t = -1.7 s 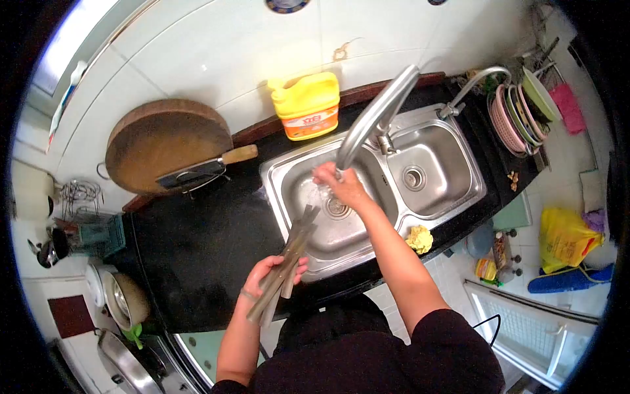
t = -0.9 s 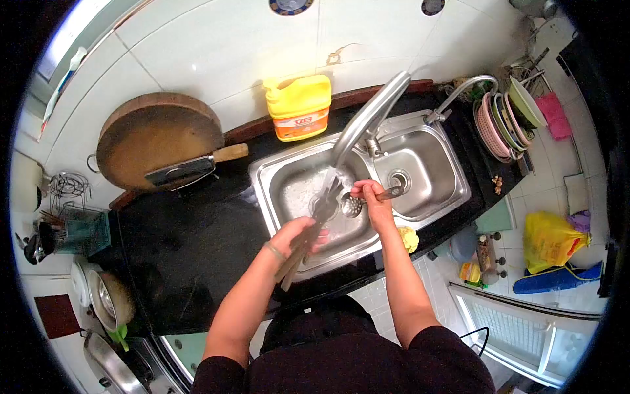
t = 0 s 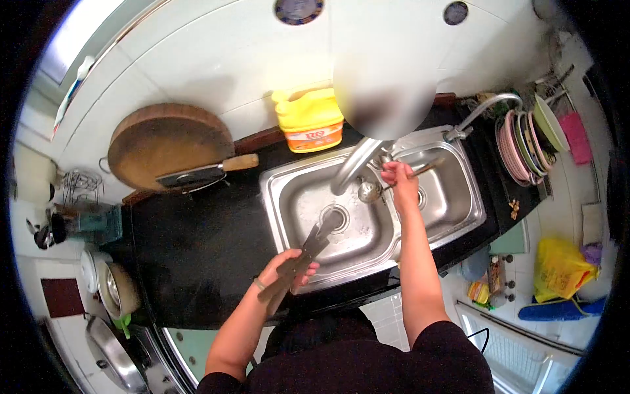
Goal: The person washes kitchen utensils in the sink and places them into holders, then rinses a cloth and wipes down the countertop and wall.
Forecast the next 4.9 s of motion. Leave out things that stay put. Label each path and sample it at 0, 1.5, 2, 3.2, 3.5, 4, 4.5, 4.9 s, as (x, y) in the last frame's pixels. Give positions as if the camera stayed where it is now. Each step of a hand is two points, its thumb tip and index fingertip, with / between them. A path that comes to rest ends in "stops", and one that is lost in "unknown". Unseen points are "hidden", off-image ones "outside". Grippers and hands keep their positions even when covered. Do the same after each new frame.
bundle of flat metal strips: (298, 264) (115, 384) (93, 370) (84, 346) (78, 352) (68, 298) (65, 295) (62, 288)
small slotted steel ladle: (379, 187) (72, 323) (40, 252) (45, 234) stops
left hand: (299, 251)/(313, 259) outside/(128, 389) (101, 364)/(99, 360) (94, 352)/(93, 346) (85, 352)/(85, 347) (66, 300)/(69, 294) (61, 311)/(60, 304) (80, 317)/(80, 309)
right hand: (400, 163)/(390, 165) (87, 316)/(91, 315) (47, 252)/(48, 250) (55, 236)/(58, 233) (64, 252)/(63, 246) (87, 310)/(87, 305) (84, 312)/(77, 300) (56, 287)/(51, 267)

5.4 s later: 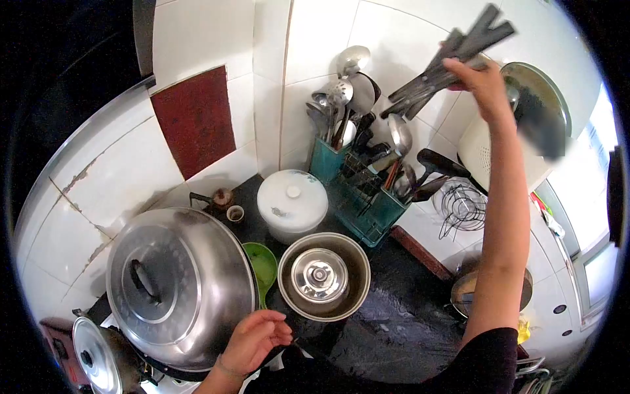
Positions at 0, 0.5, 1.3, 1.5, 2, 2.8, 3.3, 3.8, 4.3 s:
bundle of flat metal strips: (448, 64) (397, 53) (369, 45) (362, 54) stops
knife with blue-capped gray handle: (382, 163) (382, 163) (382, 163) (382, 163) (382, 163) hidden hidden (406, 156) (407, 151)
large steel ladle: (399, 134) (399, 134) (399, 134) (399, 134) (399, 134) (450, 148) (413, 122) stops
left hand: (269, 326)/(280, 317) (258, 319)/(269, 314) (266, 321)/(277, 315) (270, 328)/(281, 322) (262, 347)/(270, 339) (450, 127)/(444, 137) (404, 165)/(410, 147) (391, 166)/(404, 153) (395, 147)/(403, 136)
right hand: (447, 61)/(448, 60) (392, 49)/(395, 55) (361, 41)/(359, 56) (357, 59)/(370, 65) (449, 211)/(456, 197) (405, 205)/(444, 189) (417, 172)/(432, 166) (412, 178)/(416, 174) (409, 176)/(414, 172)

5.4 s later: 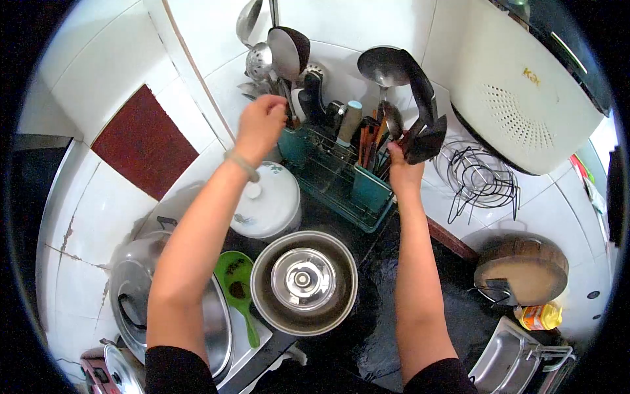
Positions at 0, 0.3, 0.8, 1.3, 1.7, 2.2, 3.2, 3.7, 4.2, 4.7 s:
black-handled knife: (312, 94) (318, 87) (305, 96) (322, 63) (292, 50) (289, 67) (314, 103) (314, 103) hidden hidden
knife with blue-capped gray handle: (349, 122) (349, 122) (349, 122) (349, 122) (349, 122) (349, 122) (363, 126) (350, 110) (334, 122) (334, 122)
black spatulas: (423, 113) (424, 113) (424, 116) (425, 116) (421, 115) (421, 116) (425, 140) (395, 91) (336, 119) (336, 119)
left hand: (283, 106)/(283, 106) (318, 105)/(305, 100) (314, 99)/(300, 89) (333, 66)/(317, 54) outside (292, 36)/(275, 30) (358, 139)/(349, 120) (358, 119)/(345, 96) (331, 133)/(315, 95) (354, 147)/(330, 127)
right hand: (389, 144)/(398, 135) (389, 145)/(398, 136) (391, 144)/(397, 139) (394, 143)/(397, 141) (393, 144)/(396, 140) (393, 144)/(397, 142) (393, 176)/(407, 156) (371, 145)/(393, 132) (389, 191)/(421, 154) (375, 189)/(411, 163)

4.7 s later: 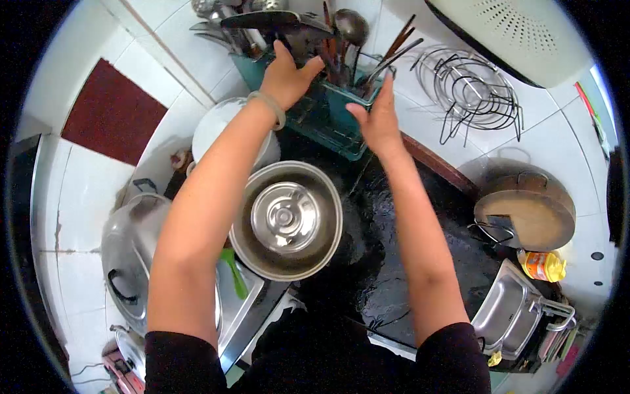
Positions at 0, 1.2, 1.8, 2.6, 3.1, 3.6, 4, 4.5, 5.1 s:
green plastic scoop: (232, 269) (232, 269) (247, 306) (317, 178) stops
yellow cloth: (495, 359) (495, 359) (495, 359) (495, 359) (495, 358) (490, 351) (495, 352) (489, 347) (486, 347)
left hand: (319, 62)/(291, 47) (239, 304)/(255, 298) (245, 322)/(256, 317) (307, 207)/(312, 199) (281, 260)/(269, 244) (459, 333)/(457, 322) (474, 333)/(484, 316) (347, 283)/(322, 286) (400, 299)/(396, 291)
right hand: (350, 106)/(389, 76) (367, 206)/(384, 185) (421, 345)/(429, 336) (431, 393)/(437, 389) (495, 370)/(504, 366) (493, 352)/(501, 349) (513, 350)/(506, 347) (503, 347)/(498, 341) (503, 345)/(495, 339)

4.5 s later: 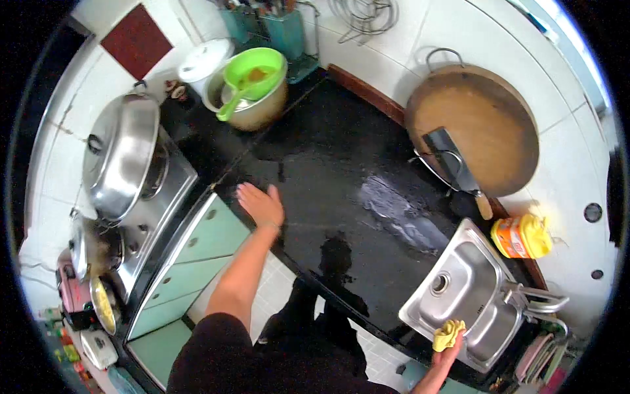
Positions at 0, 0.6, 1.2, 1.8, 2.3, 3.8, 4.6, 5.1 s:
yellow cloth: (448, 335) (446, 335) (441, 346) (446, 352) (459, 351) (458, 320) (479, 343) (503, 358)
left hand: (271, 187)/(247, 184) (317, 207)/(312, 193) (402, 191)/(402, 176) (426, 206)/(426, 186) (478, 285)/(483, 275) (429, 306)/(444, 296) (460, 314)/(466, 308) (449, 311)/(452, 304)
right hand: (465, 331)/(458, 321) (466, 331)/(455, 322) (462, 344)/(452, 336) (462, 352)/(457, 344) (470, 351)/(468, 344) (459, 319)/(468, 317) (485, 343)/(483, 339) (498, 353)/(506, 356)

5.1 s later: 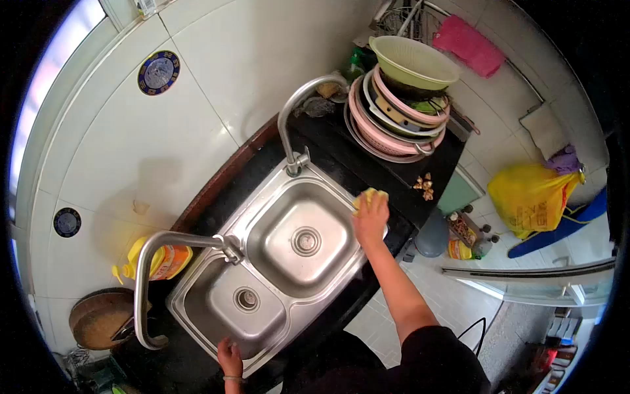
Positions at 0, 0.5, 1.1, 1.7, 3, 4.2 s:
yellow cloth: (369, 199) (307, 131) (349, 268) (235, 208) (176, 342) (178, 332)
left hand: (234, 346)/(229, 339) (242, 353)/(238, 347) (241, 346)/(239, 340) (237, 363)/(236, 359) (188, 349)/(193, 339) (159, 332)/(161, 324)
right hand: (354, 215)/(365, 194) (311, 143)/(304, 129) (343, 277)/(343, 270) (240, 219)/(231, 211) (169, 346)/(163, 327) (188, 315)/(184, 306)

